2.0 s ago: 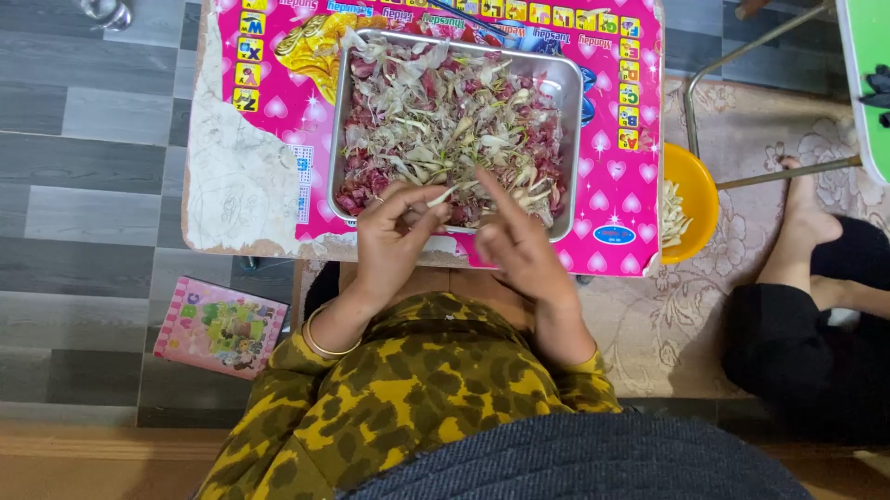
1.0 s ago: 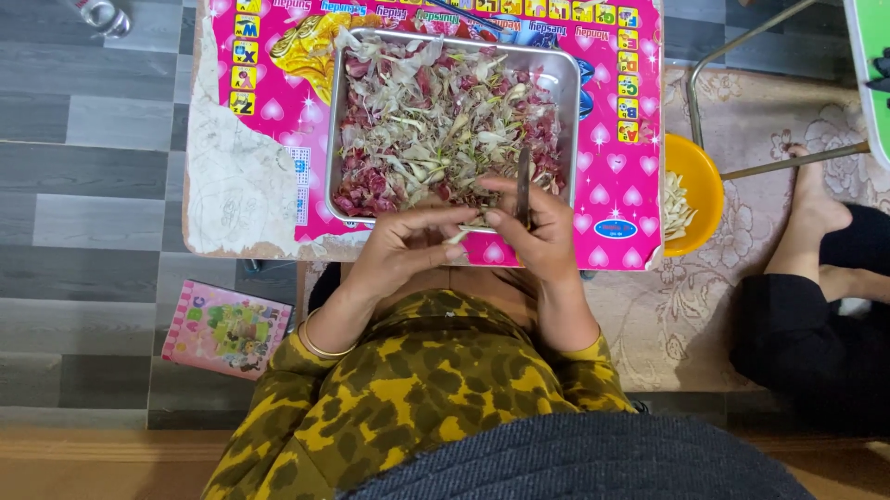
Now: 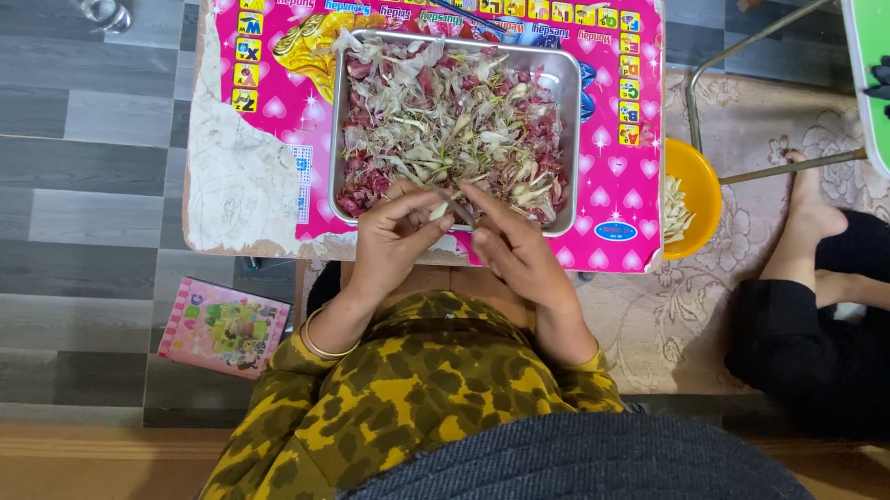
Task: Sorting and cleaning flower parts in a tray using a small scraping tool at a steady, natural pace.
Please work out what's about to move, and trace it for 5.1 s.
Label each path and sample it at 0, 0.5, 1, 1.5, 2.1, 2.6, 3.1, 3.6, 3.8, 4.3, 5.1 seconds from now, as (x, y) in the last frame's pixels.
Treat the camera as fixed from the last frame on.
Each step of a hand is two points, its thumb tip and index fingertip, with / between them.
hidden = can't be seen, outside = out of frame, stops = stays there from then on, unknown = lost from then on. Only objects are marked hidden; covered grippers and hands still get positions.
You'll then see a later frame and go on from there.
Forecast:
small yellow-handled knife: (473, 224) (472, 223) (457, 224) (459, 215) (460, 219) (440, 200) (532, 151) (524, 175) (500, 187) (444, 230) (502, 254)
left hand: (448, 222)/(441, 192) (449, 223)/(438, 187) (462, 238)/(448, 198) (439, 216)/(448, 200) (440, 218)/(441, 202) (436, 218)/(432, 203) (428, 213)/(436, 200) (418, 207)/(439, 185) stops
right hand: (478, 234)/(464, 188) (486, 235)/(469, 192) (467, 239)/(455, 198) (474, 223)/(462, 185) (471, 235)/(464, 188) (453, 226)/(444, 195) (539, 180)/(538, 146) (520, 186)/(518, 150) (506, 189)/(489, 163) (457, 239)/(451, 180) (502, 231)/(496, 169)

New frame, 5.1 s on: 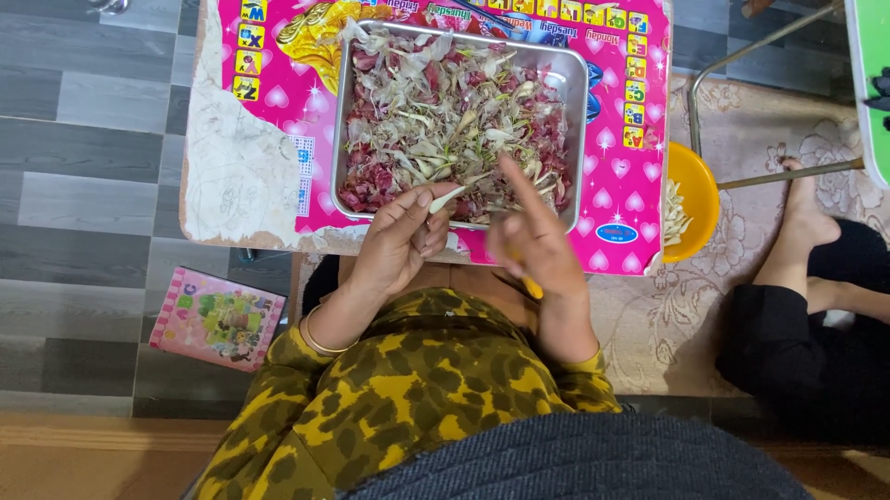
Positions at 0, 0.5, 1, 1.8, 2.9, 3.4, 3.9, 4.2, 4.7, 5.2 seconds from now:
small yellow-handled knife: (509, 247) (505, 238) (508, 233) (518, 237) (503, 229) (502, 228) (491, 232) (503, 229) (497, 229) (513, 235)
left hand: (424, 198)/(453, 187) (426, 200)/(455, 190) (435, 203)/(459, 186) (433, 208)/(451, 183) (444, 203)/(450, 189) (445, 207)/(443, 192) (449, 206)/(440, 201) (445, 201)/(438, 206) (449, 208)/(449, 210) (427, 198)/(430, 183)
right hand: (510, 224)/(506, 161) (501, 236)/(483, 185) (492, 242)/(481, 175) (506, 227)/(493, 167) (495, 217)/(475, 182) (499, 219)/(476, 177) (495, 222)/(476, 186) (516, 213)/(498, 159) (504, 218)/(482, 182) (514, 214)/(492, 173)

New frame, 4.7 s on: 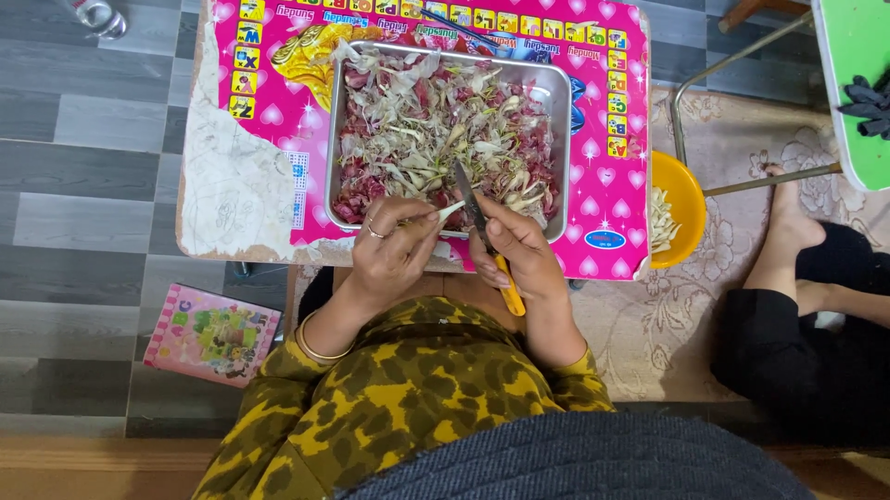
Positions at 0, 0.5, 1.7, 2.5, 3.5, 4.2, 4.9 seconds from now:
small yellow-handled knife: (487, 237) (501, 243) (508, 222) (517, 232) (512, 234) (475, 235) (483, 226)
slender white bud: (448, 211) (426, 200) (435, 200) (437, 200) (441, 184) (442, 191) (446, 199)
left hand: (439, 219)/(439, 220) (418, 209)/(421, 194) (417, 208)/(424, 198) (422, 202)/(425, 192) (426, 187)/(430, 172) (425, 190)/(434, 174) (428, 202)/(438, 194)
right hand: (492, 227)/(471, 193) (501, 223)/(480, 184) (515, 206)/(507, 163) (508, 199)/(496, 163) (514, 201)/(503, 154) (461, 225)/(446, 179) (479, 225)/(462, 181)

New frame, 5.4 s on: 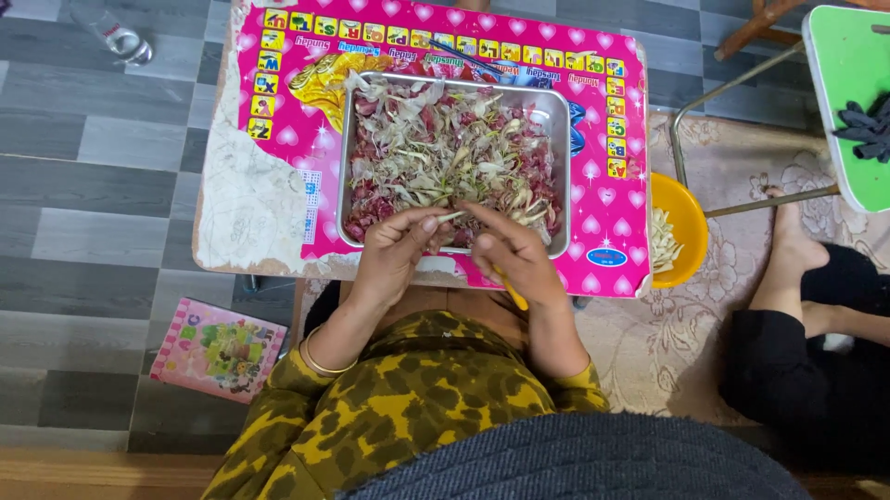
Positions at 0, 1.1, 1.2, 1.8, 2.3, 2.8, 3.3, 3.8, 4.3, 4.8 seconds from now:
small yellow-handled knife: (487, 256) (524, 244) (517, 252) (486, 253) (488, 249) (485, 250) (483, 275) (487, 257) (498, 257) (486, 253)
left hand: (434, 220)/(443, 210) (431, 224)/(435, 208) (438, 223)/(441, 203) (445, 231)/(437, 200) (448, 234)/(441, 210) (443, 232)/(424, 203) (430, 229)/(428, 223) (449, 245)/(432, 199) (445, 238)/(450, 219) (444, 233)/(447, 213)
right hand: (486, 241)/(471, 203) (531, 228)/(520, 190) (523, 232)/(512, 186) (487, 260)/(472, 211) (481, 252)/(473, 186) (481, 255)/(469, 204) (487, 258)/(468, 211) (487, 252)/(465, 209) (498, 246)/(474, 209) (492, 243)/(470, 211)

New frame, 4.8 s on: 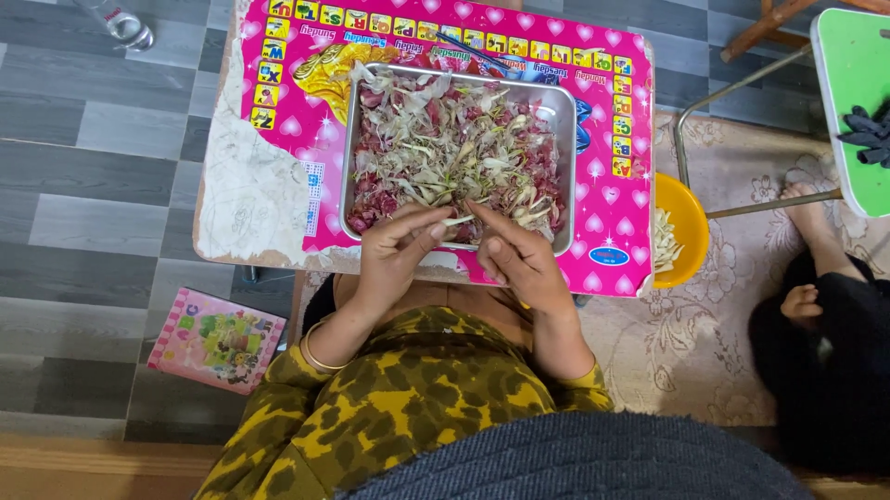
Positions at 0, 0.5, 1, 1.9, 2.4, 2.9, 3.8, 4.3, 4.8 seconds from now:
small yellow-handled knife: (488, 251) (505, 244) (485, 246) (494, 258) (490, 250) (502, 264) (543, 210) (507, 217) (535, 231)
slender white bud: (455, 221) (450, 210) (455, 216) (461, 221) (462, 218) (457, 213) (459, 205) (476, 201) (444, 196)
left hand: (446, 230)/(450, 210) (440, 222)/(447, 207) (445, 222)/(452, 206) (460, 229)/(472, 210) (455, 235)/(460, 212) (463, 226)/(457, 207) (448, 219)/(451, 208) (455, 211)/(461, 209) (437, 206)/(441, 197)
right hand: (494, 242)/(473, 209) (499, 242)/(492, 190) (478, 257)/(471, 204) (496, 238)/(482, 198) (485, 255)/(475, 204) (474, 275)/(468, 222) (511, 206)/(531, 233) (468, 220)/(472, 226) (510, 234)/(518, 231)

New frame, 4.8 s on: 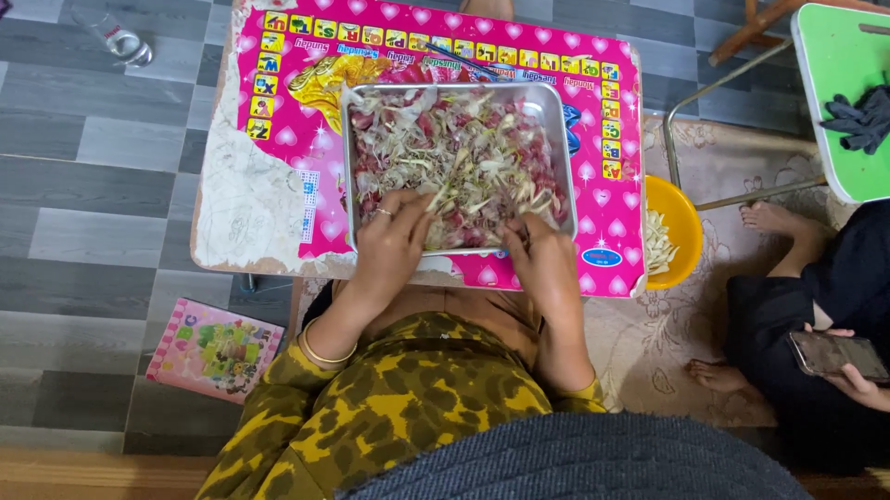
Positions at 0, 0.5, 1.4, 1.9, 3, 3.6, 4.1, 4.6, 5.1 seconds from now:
small yellow-handled knife: (526, 233) (532, 229) (487, 260) (481, 254) (492, 253) (467, 251) (456, 246) (456, 249) (481, 258)
left hand: (429, 211)/(433, 202) (430, 219)/(430, 189) (434, 227)/(434, 210) (423, 214)/(437, 202) (428, 220)/(430, 202) (419, 217)/(427, 205) (414, 212)/(426, 206) (415, 213)/(428, 205) (408, 210)/(420, 204)
right hand: (501, 237)/(509, 234) (498, 213)/(520, 173) (473, 241)/(456, 200) (468, 245)/(459, 194) (483, 237)/(472, 191) (459, 242)/(447, 205) (454, 240)/(441, 195) (452, 250)/(442, 205) (473, 245)/(460, 194)

